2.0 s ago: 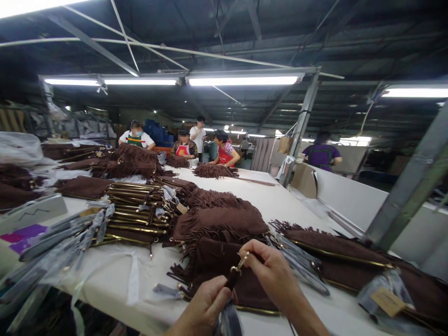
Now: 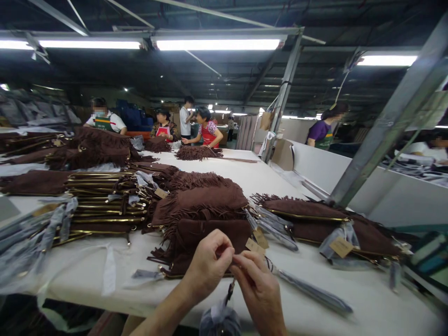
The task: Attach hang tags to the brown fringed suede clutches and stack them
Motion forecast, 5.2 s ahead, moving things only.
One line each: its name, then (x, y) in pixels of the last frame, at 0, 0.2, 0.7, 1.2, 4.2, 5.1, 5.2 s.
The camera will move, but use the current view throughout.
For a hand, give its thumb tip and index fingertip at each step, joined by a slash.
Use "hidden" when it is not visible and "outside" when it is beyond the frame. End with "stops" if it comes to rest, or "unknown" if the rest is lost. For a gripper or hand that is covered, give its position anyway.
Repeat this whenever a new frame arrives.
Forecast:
coiled plastic-wrapped strap with gold clasp: (220, 319) (231, 320) (272, 290) (257, 308) (267, 303) (261, 297) (262, 298)
brown fringed suede clutch: (202, 245) (202, 245) (217, 249) (217, 247) (210, 248) stops
left hand: (230, 248)/(230, 256) (235, 247)/(235, 250) (206, 237)/(206, 247) (211, 242)/(208, 251) (237, 243)/(245, 241) (246, 248)/(242, 247) (246, 248)/(241, 248)
right hand: (234, 265)/(229, 260) (244, 258)/(239, 261) (257, 246)/(256, 255) (240, 273)/(238, 282) (242, 246)/(240, 250) (245, 245)/(244, 250) (245, 245)/(244, 251)

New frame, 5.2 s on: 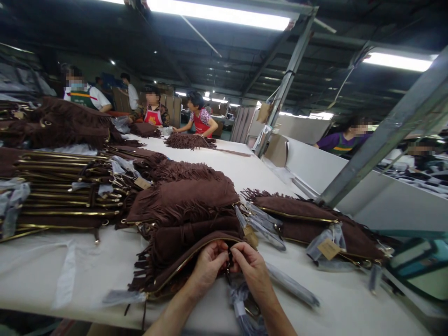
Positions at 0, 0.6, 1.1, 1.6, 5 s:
brown fringed suede clutch: (190, 252) (189, 251) (189, 251) (192, 253) (199, 262)
right hand: (231, 248)/(230, 255) (230, 250)/(229, 258) (227, 254)/(226, 263) (247, 296)/(246, 269) (247, 263)/(228, 246)

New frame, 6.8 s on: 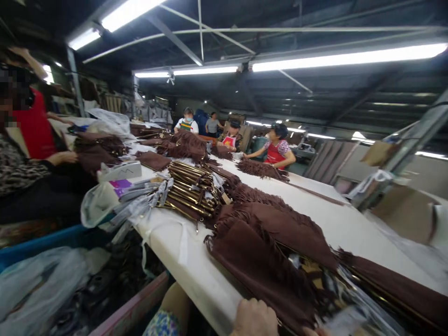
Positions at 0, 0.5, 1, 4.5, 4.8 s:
brown fringed suede clutch: (260, 273) (261, 267) (273, 283) stops
left hand: (274, 329)/(269, 319) (215, 264)/(216, 259) (185, 235)/(192, 225) unknown

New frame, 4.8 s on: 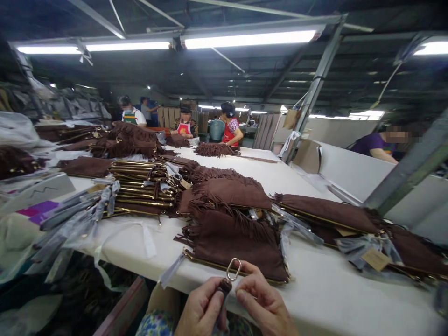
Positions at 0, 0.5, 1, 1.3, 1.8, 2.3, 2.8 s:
coiled plastic-wrapped strap with gold clasp: (223, 301) (240, 312) (288, 295) (294, 295) (292, 304) (315, 315) (319, 314)
left hand: (227, 292)/(235, 291) (231, 308)/(242, 290) (276, 297)/(294, 278) (290, 271)/(303, 245) (293, 269)/(303, 278) (263, 268)/(271, 246) (247, 231)/(243, 235)
right hand: (239, 292)/(237, 301) (246, 304)/(242, 310) (286, 281)/(283, 288) (306, 251)/(306, 263) (305, 265)/(305, 269) (314, 249)/(309, 252) (276, 269)/(273, 275)

